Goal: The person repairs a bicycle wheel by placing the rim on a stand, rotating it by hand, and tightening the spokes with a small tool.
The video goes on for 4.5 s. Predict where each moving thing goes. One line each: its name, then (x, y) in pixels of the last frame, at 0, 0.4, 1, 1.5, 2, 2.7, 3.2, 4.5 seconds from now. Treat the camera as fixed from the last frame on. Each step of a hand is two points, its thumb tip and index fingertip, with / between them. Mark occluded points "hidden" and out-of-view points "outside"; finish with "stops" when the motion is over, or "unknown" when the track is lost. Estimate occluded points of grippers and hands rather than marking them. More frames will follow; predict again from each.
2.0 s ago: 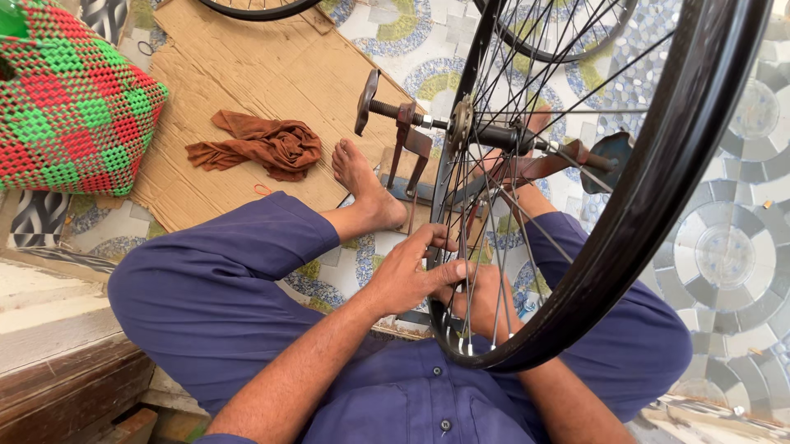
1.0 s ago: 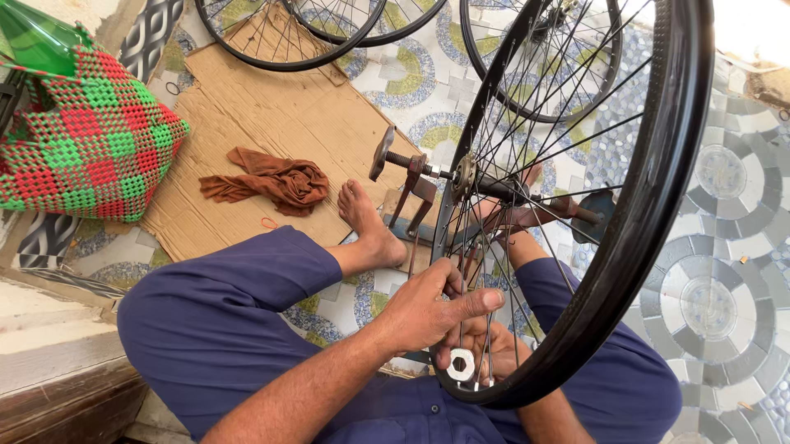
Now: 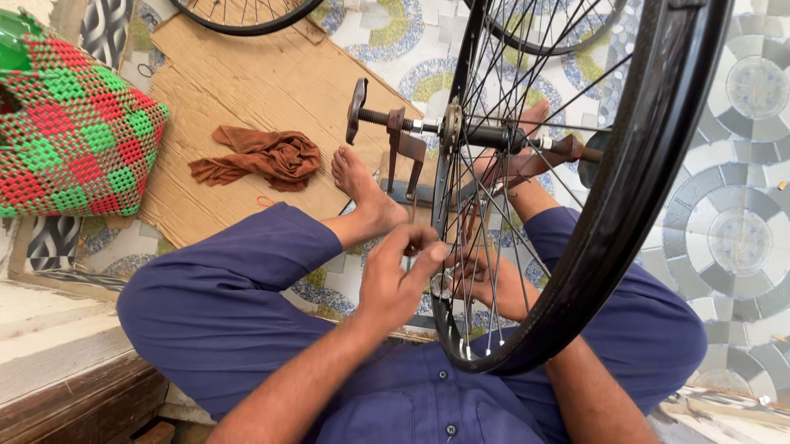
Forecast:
small silver spoke wrench: (441, 285) (463, 287) (492, 290) (479, 292) (478, 293) (476, 293) (478, 298) (481, 290)
left hand: (444, 249)/(431, 235) (528, 373)/(499, 330) (438, 354)/(436, 330) (452, 375)/(431, 327) (496, 329)/(528, 239) (452, 383)/(435, 330) (441, 359)/(438, 332) (435, 277)/(431, 269)
right hand: (456, 288)/(447, 266) (458, 261)/(466, 249) (502, 296)/(492, 289) (480, 302)/(477, 298) (484, 303)/(478, 293) (481, 295)/(475, 307) (478, 288)/(477, 310) (480, 295)/(485, 275)

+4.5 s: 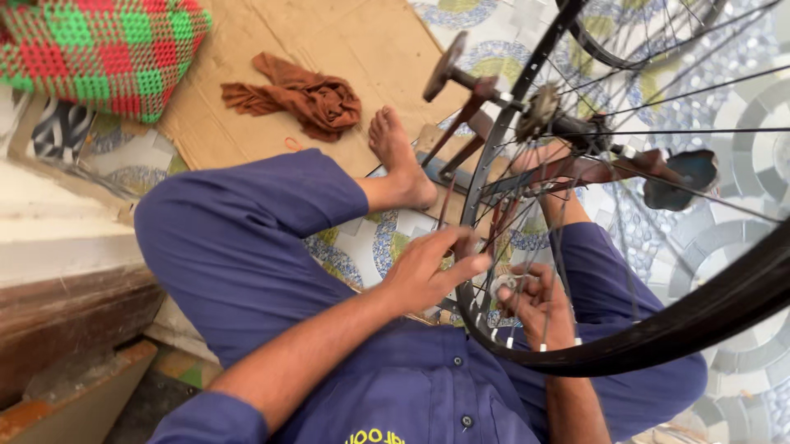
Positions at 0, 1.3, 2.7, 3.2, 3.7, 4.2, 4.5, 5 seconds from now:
small silver spoke wrench: (505, 287) (479, 282) hidden (486, 307) (487, 321) (493, 317) (487, 309) (473, 280)
left hand: (480, 263)/(471, 255) (486, 252)/(493, 244) (496, 283)/(485, 261) (502, 337)/(501, 320) (477, 329)/(506, 321) (482, 329)/(503, 311) (484, 329)/(496, 310) (483, 293)/(482, 268)
right hand: (503, 292)/(512, 274) (483, 294)/(492, 273) (475, 323)/(482, 312) (490, 351)/(496, 341) (495, 364)/(504, 352) (499, 363)/(508, 351) (491, 355)/(496, 348) (499, 357)/(508, 349)

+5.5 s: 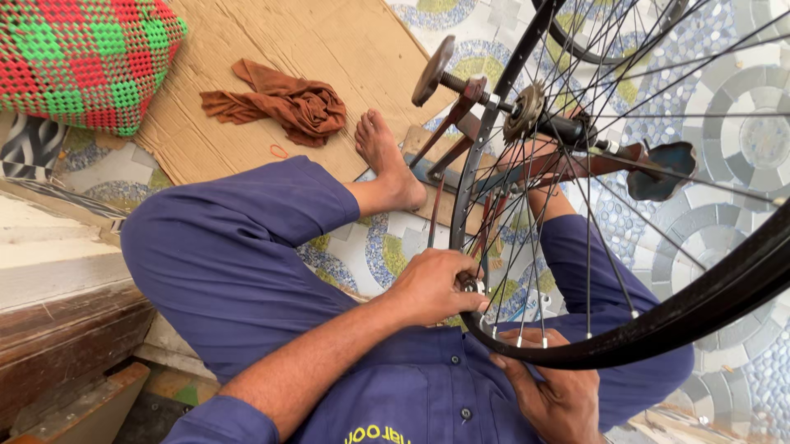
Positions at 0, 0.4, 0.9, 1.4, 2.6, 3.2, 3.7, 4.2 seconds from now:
small silver spoke wrench: (470, 287) (476, 284) (468, 288) (485, 318) (467, 283) (472, 277) (523, 262) (480, 289)
left hand: (479, 306)/(469, 277) (486, 280)/(472, 260) (493, 309)/(472, 277) (477, 325)/(502, 315) (488, 310)/(468, 282) (481, 282)/(472, 263) (520, 287)/(505, 256) (486, 264)/(479, 247)
right hand: (497, 353)/(506, 344) (487, 351)/(490, 341) (482, 354)/(488, 348) (526, 369)/(542, 352) (578, 367)/(596, 338) (471, 299)/(471, 274) (525, 267)/(525, 245) (485, 293)/(483, 270)

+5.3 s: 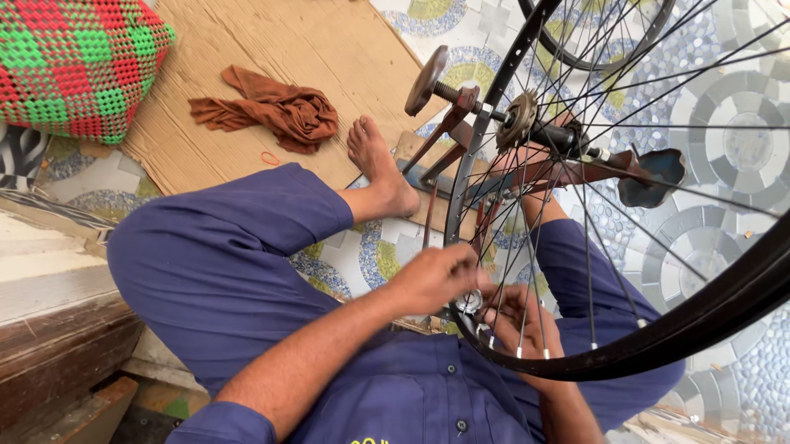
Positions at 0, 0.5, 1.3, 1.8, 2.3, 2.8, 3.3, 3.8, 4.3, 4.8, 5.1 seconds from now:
black spoked bicycle wheel: (552, 136) (556, 136) (554, 131) (547, 135) (544, 140) (537, 143) (594, 150) (544, 144) (539, 143) stops
small silver spoke wrench: (469, 300) (497, 285) (468, 280) (469, 307) (459, 291) (451, 283) (475, 282) (497, 282) (473, 307) (476, 308) (487, 291)
left hand: (485, 280)/(470, 273) (477, 260)/(474, 255) (481, 289)/(468, 272) (470, 319)/(487, 308) (474, 311)/(464, 282) (464, 270)/(454, 258) (568, 386)/(602, 288) (437, 310)/(434, 294) (449, 357)/(458, 334) stops
right hand: (488, 314)/(490, 300) (498, 283)/(504, 272) (481, 322)/(492, 302) (479, 349)/(482, 333) (482, 325)/(484, 302) (453, 298)/(460, 279) (504, 280)/(508, 257) (501, 293)/(499, 284) (473, 310)/(469, 305) (481, 296)/(471, 314) (487, 302)/(492, 287)

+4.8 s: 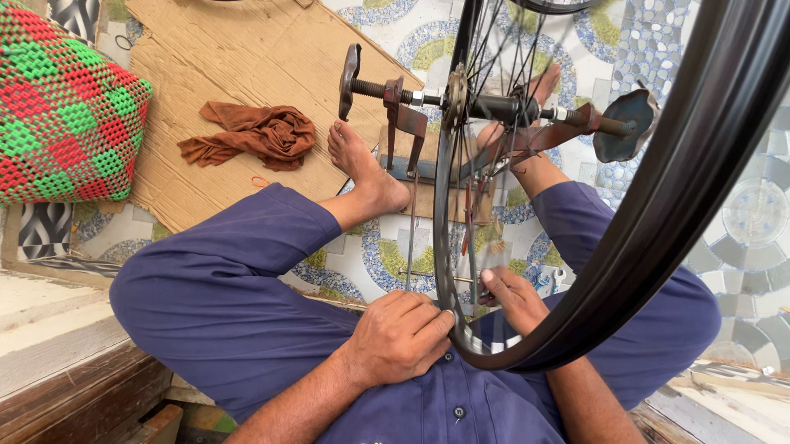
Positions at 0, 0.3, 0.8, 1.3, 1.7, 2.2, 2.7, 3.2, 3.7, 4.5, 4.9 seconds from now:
black spoked bicycle wheel: (496, 107) (492, 103) (510, 91) (514, 90) (511, 85) (519, 92) (512, 92) (509, 97) (507, 96) (486, 106) (500, 110)
small silver spoke wrench: (483, 285) (493, 265) (484, 274) (482, 269) (466, 270) (472, 267) (448, 247) (456, 263) (464, 260) (463, 305) (462, 285)
left hand: (445, 342)/(447, 316) (443, 340)/(446, 315) (473, 249)/(457, 212) (475, 246)/(471, 237) (467, 283)/(481, 263) (483, 274)/(458, 249) (443, 242)/(443, 231) (462, 277)/(454, 248) (473, 263)/(459, 241) (452, 309)/(462, 288) (477, 297)/(456, 274)
right hand: (485, 273)/(481, 291) (495, 276)/(498, 260) (492, 279)/(486, 255) (484, 272)/(484, 254) (486, 306)/(478, 271) (472, 315)/(484, 297) (479, 329)/(486, 309) (479, 334)/(482, 310) (476, 329)/(483, 315) (491, 359)/(497, 335) (470, 353)/(476, 336)

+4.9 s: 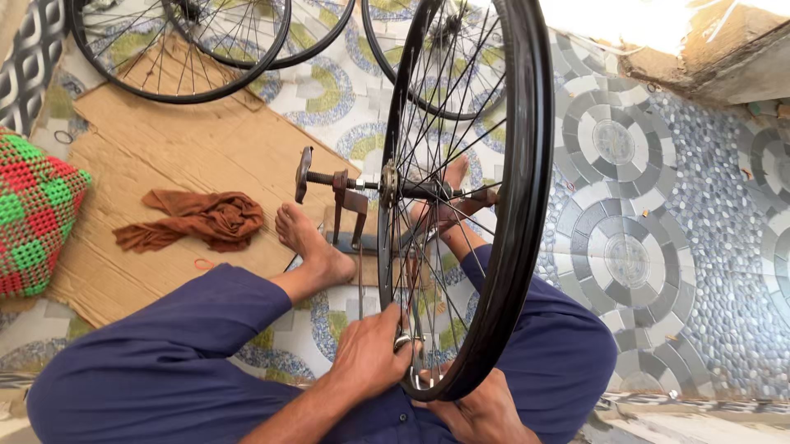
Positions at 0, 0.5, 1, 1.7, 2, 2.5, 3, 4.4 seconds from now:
small silver spoke wrench: (406, 342) (406, 349) (410, 339) (404, 320) (400, 318) (403, 330) hidden (443, 308)
left hand: (420, 351)/(400, 333) (408, 371)/(421, 343) (395, 306)/(390, 285) (401, 300)/(396, 294) (406, 324)/(401, 305) (408, 329)/(391, 306) (431, 349)/(427, 318) (393, 385)/(391, 359)
right hand: (419, 405)/(423, 387) (457, 393)/(458, 361) (424, 347)/(415, 322) (414, 326)/(415, 308) (412, 331)/(410, 311) (420, 342)/(420, 329) (404, 308)/(406, 295) (452, 316)/(447, 311)

